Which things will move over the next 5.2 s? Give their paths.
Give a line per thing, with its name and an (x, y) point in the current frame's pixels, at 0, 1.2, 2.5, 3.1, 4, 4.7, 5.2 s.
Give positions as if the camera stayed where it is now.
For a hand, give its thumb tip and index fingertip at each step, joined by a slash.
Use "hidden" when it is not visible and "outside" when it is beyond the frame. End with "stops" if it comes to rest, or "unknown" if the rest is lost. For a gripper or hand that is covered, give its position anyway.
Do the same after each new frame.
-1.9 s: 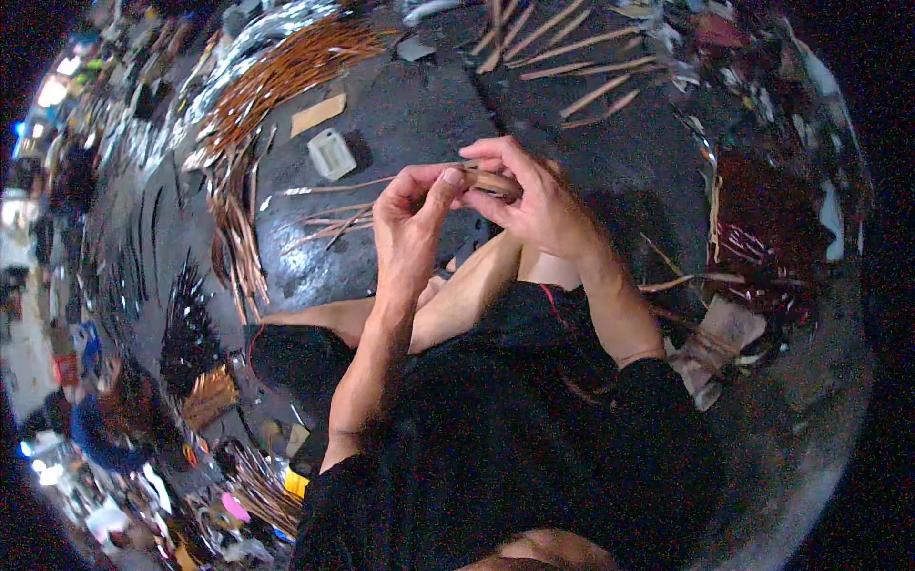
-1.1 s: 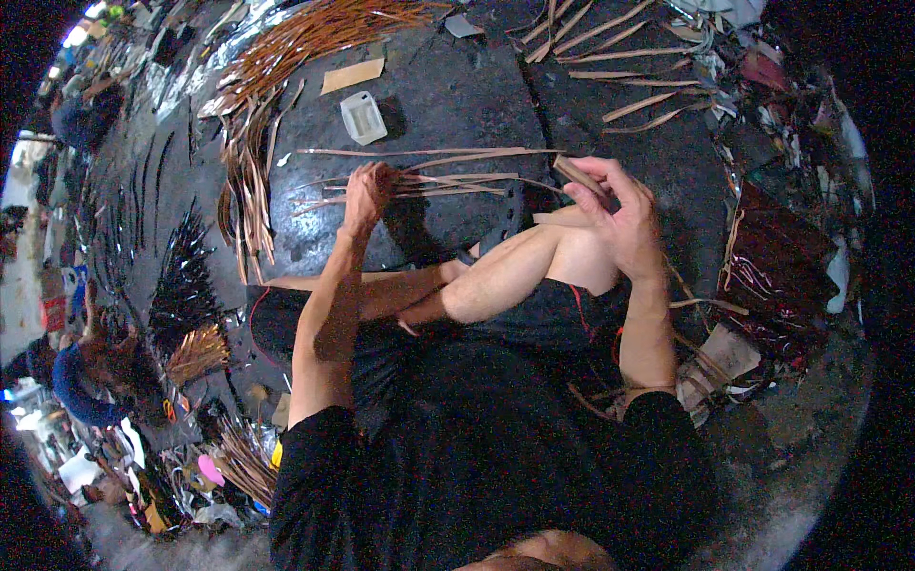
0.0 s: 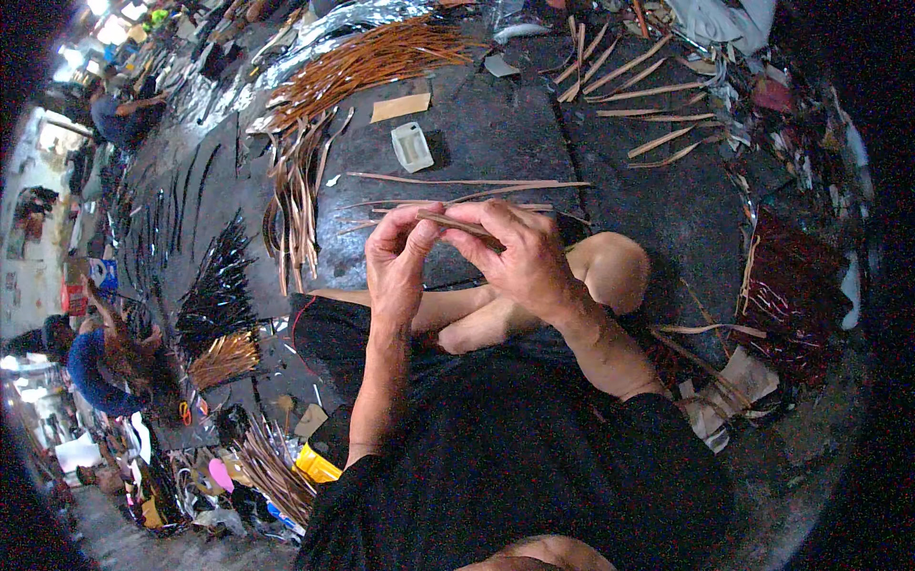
tan folded strip: (457, 224) (374, 230) (372, 266) (404, 228) hidden hidden hidden
tan folded strip: (675, 156) (675, 156) (675, 156) (675, 156) (645, 161) (559, 194) (506, 168)
left hand: (428, 220)/(435, 207) (249, 193)/(262, 184) (203, 222)/(209, 232) (231, 223)/(239, 213) (475, 199)/(478, 190) (503, 194)/(506, 181) (428, 180)/(446, 172)
right hand: (453, 238)/(457, 216) (421, 254)/(428, 243) (488, 296)/(492, 288) (540, 245)/(539, 234) (639, 166)/(638, 154) (529, 210)/(536, 191) (474, 210)/(484, 195)

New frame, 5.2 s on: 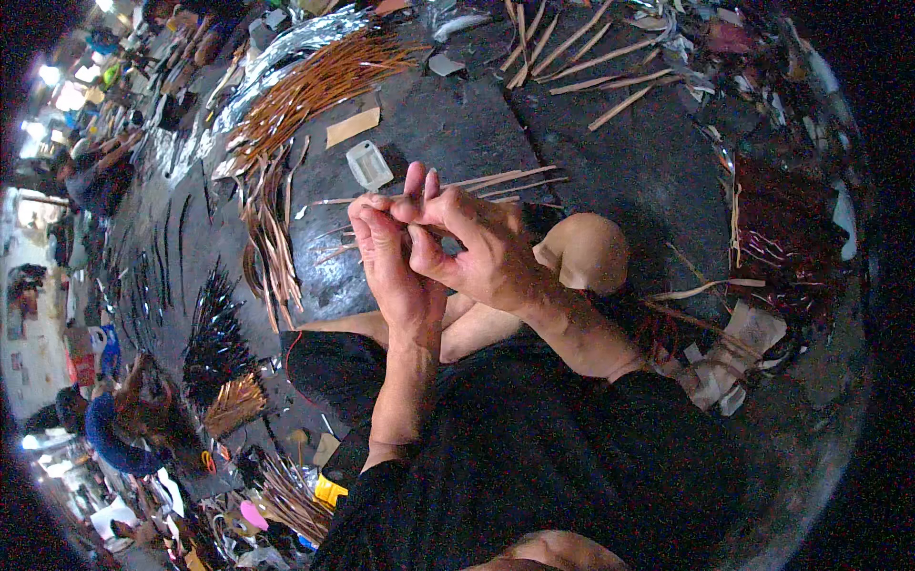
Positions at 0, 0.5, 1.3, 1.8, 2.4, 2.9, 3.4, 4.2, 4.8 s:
tan folded strip: (407, 210) (359, 224) (351, 246) (364, 249) (396, 247) (452, 253) (465, 257) (462, 254) (478, 193)
left hand: (362, 216)/(381, 202) (254, 209)/(273, 189) (189, 226)/(198, 233) (196, 230)/(201, 239) (213, 241)/(222, 243) (454, 264)/(450, 237) (469, 267)/(472, 252) (467, 256)/(463, 250) (325, 255)/(323, 247)
right hand: (419, 234)/(424, 218) (416, 242)/(416, 231) (471, 266)/(465, 255) (495, 268)/(493, 258) (524, 260)/(526, 250) (494, 251)/(496, 242) (492, 267)/(486, 249) (488, 251)/(489, 245) (573, 173)/(570, 168)

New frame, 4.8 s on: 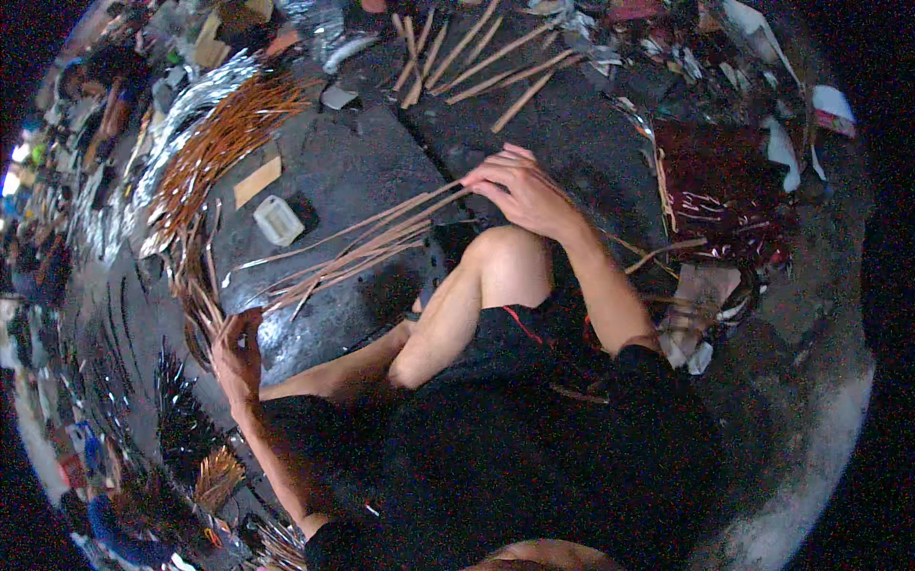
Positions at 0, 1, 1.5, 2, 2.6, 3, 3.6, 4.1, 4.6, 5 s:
tan folded strip: (520, 103) (487, 179) (325, 306) (279, 333) (253, 354) (263, 360) (292, 387) (328, 358) (342, 350) (336, 346)
left hand: (254, 324)/(251, 316) (376, 268)/(377, 251) (312, 304)/(315, 284) (250, 328)/(262, 313) (177, 369)/(179, 358) (161, 384)/(163, 377) (316, 371)/(310, 351) (339, 356)/(336, 344) (347, 355)/(342, 347) (337, 352)/(331, 345)
right hand: (477, 190)/(474, 185) (446, 194)/(445, 190) (338, 312)/(331, 290) (299, 325)/(299, 315) (341, 337)/(335, 329) (361, 340)/(355, 330) (339, 364)/(335, 358) (360, 344)/(353, 333) (387, 332)/(381, 321) (413, 316)/(409, 307)

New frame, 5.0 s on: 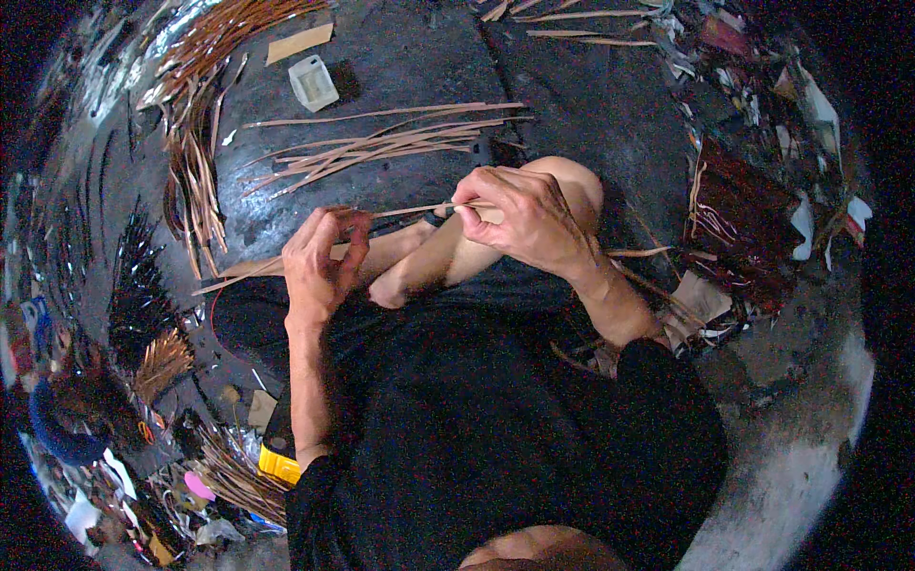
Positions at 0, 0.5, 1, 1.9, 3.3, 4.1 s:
tan folded strip: (380, 214) (363, 205) (392, 197) hidden hidden hidden
tan folded strip: (620, 41) (620, 41) (620, 41) (562, 76) (448, 140) (346, 149)
left hand: (358, 231)/(357, 219) (341, 225)/(344, 211) (377, 208)/(371, 199) (276, 185)/(261, 145) (423, 132)/(430, 131) (229, 146)/(242, 133)
right hand: (468, 209)/(470, 198) (517, 194)/(522, 176) (460, 201)/(459, 191) (555, 73)/(557, 68) (456, 154)/(461, 130) (409, 164)/(411, 151)

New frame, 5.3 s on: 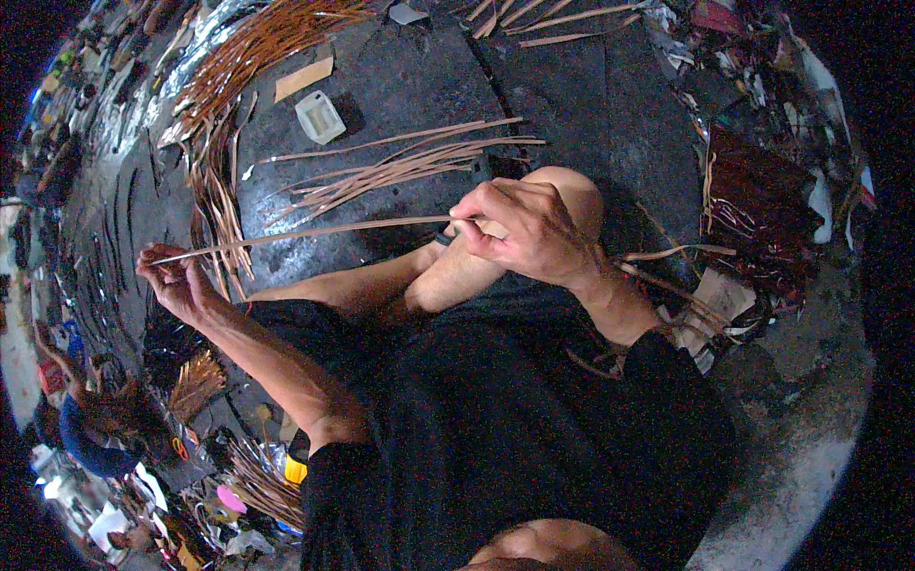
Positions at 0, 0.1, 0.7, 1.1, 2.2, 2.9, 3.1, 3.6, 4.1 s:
tan folded strip: (315, 233) (294, 255) (395, 246) (407, 234) (449, 146) hidden hidden hidden hidden
tan folded strip: (555, 40) (555, 40) (555, 40) (555, 40) (555, 40) (553, 41) (544, 44) (510, 61) (446, 137)
left hand: (139, 271)/(141, 266) (148, 286)/(150, 278) (397, 252)/(394, 242) (390, 250)/(389, 243) (288, 217)/(285, 211) (306, 241)/(300, 225) (311, 249)/(307, 236) (421, 142)/(421, 131) (408, 140)/(416, 131)
right hand: (466, 228)/(467, 217) (441, 241)/(442, 234) (426, 243)/(425, 232) (462, 232)/(464, 220) (590, 115)/(592, 112) (553, 50)/(539, 41) (539, 53)/(525, 47) (520, 63)/(506, 58) (440, 158)/(445, 132)

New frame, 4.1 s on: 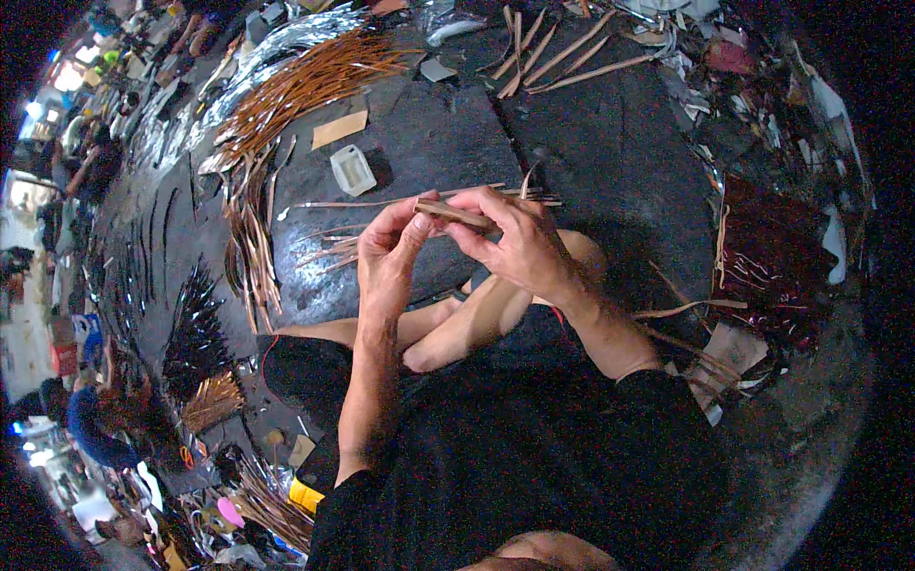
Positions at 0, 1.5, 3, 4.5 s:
tan folded strip: (455, 214) (342, 273) (366, 256) hidden
long tan folded strip: (589, 74) (589, 74) (589, 74) (560, 153)
tan folded strip: (586, 56) (586, 56) hidden (522, 171)
left hand: (425, 211)/(433, 201) (208, 282)/(215, 272) (214, 316)/(212, 306) (479, 194)/(480, 195)
right hand: (451, 229)/(456, 206) (456, 282)/(460, 268) (514, 212)/(510, 198) (544, 179)/(547, 179)

